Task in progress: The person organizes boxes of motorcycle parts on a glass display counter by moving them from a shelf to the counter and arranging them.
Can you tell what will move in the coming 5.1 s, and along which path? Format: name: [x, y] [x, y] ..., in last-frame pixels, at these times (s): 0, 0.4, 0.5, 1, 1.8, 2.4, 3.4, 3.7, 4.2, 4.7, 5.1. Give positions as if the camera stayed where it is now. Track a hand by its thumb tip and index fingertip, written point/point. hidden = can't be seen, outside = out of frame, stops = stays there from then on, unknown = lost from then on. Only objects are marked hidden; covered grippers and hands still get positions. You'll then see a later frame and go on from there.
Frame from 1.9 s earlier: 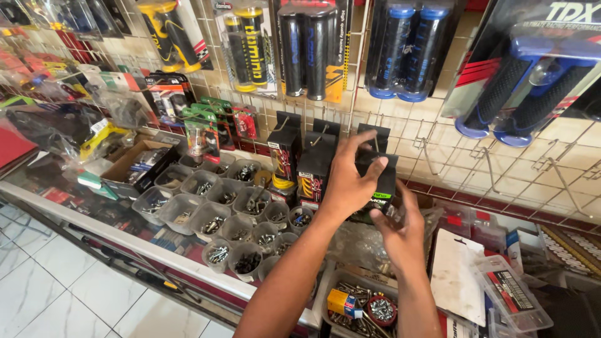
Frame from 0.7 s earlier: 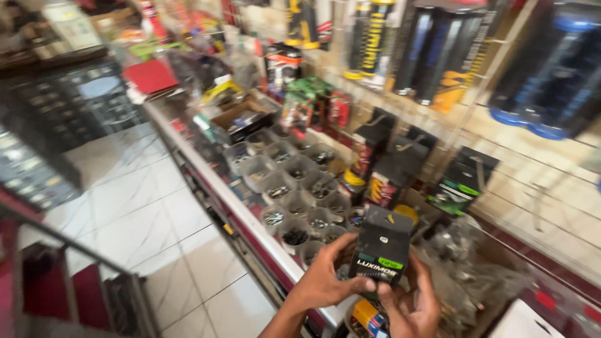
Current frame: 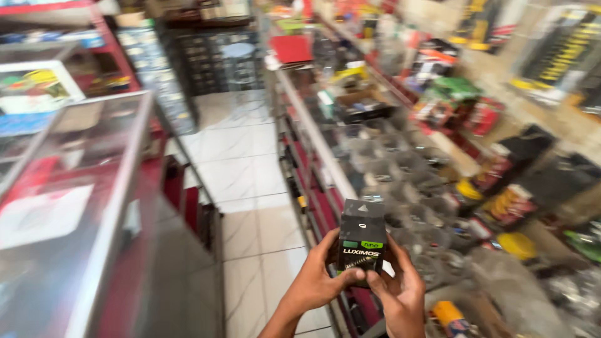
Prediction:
black and green Luximos box: [362, 240] outside outside outside outside outside outside outside outside outside outside
left hand: [364, 276]/[351, 231] [259, 324]/[235, 275] outside/[212, 290] outside outside outside outside outside outside outside outside
right hand: [369, 272]/[384, 236] [263, 314]/[271, 270] [241, 326]/[247, 282] outside outside outside outside outside outside outside outside

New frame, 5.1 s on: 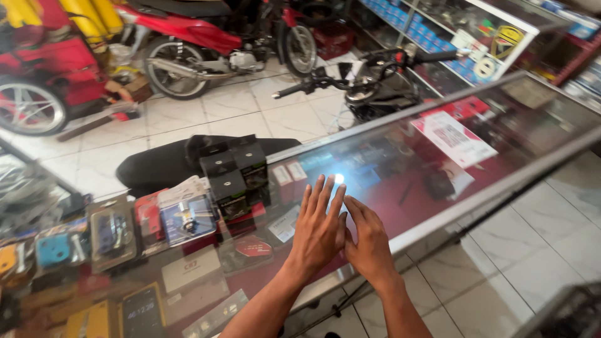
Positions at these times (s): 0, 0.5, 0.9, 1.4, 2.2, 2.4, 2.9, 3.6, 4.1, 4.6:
left hand: [341, 215]/[341, 185] [390, 255]/[396, 219] [482, 333]/[498, 300] outside outside outside unknown
right hand: [345, 228]/[347, 196] [395, 264]/[411, 232] outside/[525, 329] outside outside unknown

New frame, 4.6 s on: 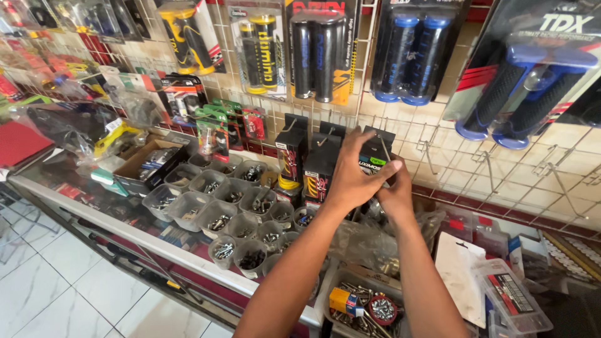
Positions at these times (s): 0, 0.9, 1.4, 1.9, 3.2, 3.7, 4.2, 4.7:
black and green Luximos box: [376, 158] [383, 196] [378, 209] [334, 240] outside outside outside outside
left hand: [397, 166]/[370, 131] [395, 165]/[395, 159] [369, 238]/[361, 198] [336, 266]/[318, 236] outside outside unknown
right hand: [371, 177]/[381, 157] [379, 219]/[398, 184] [375, 232]/[391, 199] [342, 266]/[347, 231] outside outside outside outside

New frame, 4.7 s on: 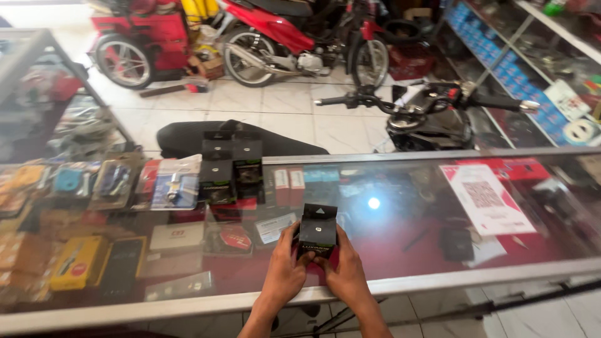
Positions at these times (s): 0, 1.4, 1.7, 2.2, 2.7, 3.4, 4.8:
black and green Luximos box: [317, 233] [266, 186] [267, 186] [265, 188] [260, 187] [240, 172] hidden
left hand: [311, 253]/[300, 219] [271, 230]/[249, 205] [272, 229]/[251, 203] [273, 232]/[251, 206] [274, 235]/[256, 208] [279, 253]/[277, 219] outside
right hand: [316, 258]/[332, 220] [271, 210]/[284, 183] [272, 209]/[286, 182] [271, 211]/[283, 184] [269, 213]/[279, 187] [286, 264]/[295, 244] outside

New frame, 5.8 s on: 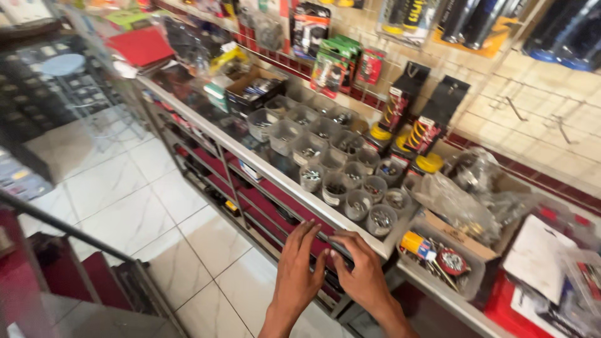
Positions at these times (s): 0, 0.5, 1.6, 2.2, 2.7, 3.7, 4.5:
black box with yellow spring picture: [427, 127] [427, 127] [441, 99] [438, 104] [432, 109] [388, 141] [270, 197]
left hand: [325, 253]/[318, 225] [365, 219]/[361, 191] [446, 83]/[434, 77] [447, 84]/[445, 82] [440, 83]/[440, 85] [394, 164]/[385, 138] [292, 219]/[274, 199]
right hand: [335, 253]/[333, 237] [389, 209]/[395, 195] [431, 129]/[458, 107] [425, 131]/[453, 109] [423, 130]/[451, 107] [397, 159]/[408, 149] [288, 207]/[292, 182]

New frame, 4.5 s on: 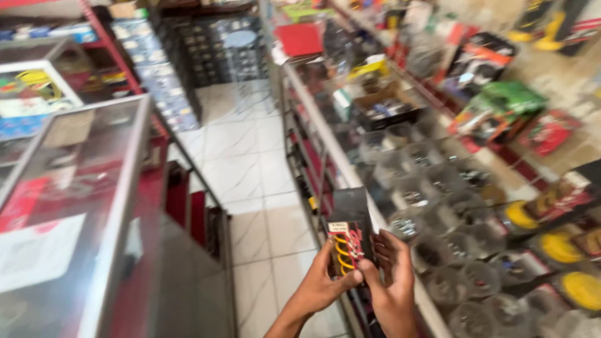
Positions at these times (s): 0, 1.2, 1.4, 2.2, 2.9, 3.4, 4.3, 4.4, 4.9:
black box with yellow spring picture: [350, 237] outside outside outside outside outside outside outside outside
left hand: [361, 275]/[354, 238] outside outside outside outside outside outside outside outside
right hand: [363, 260]/[382, 232] outside outside outside outside outside outside outside outside

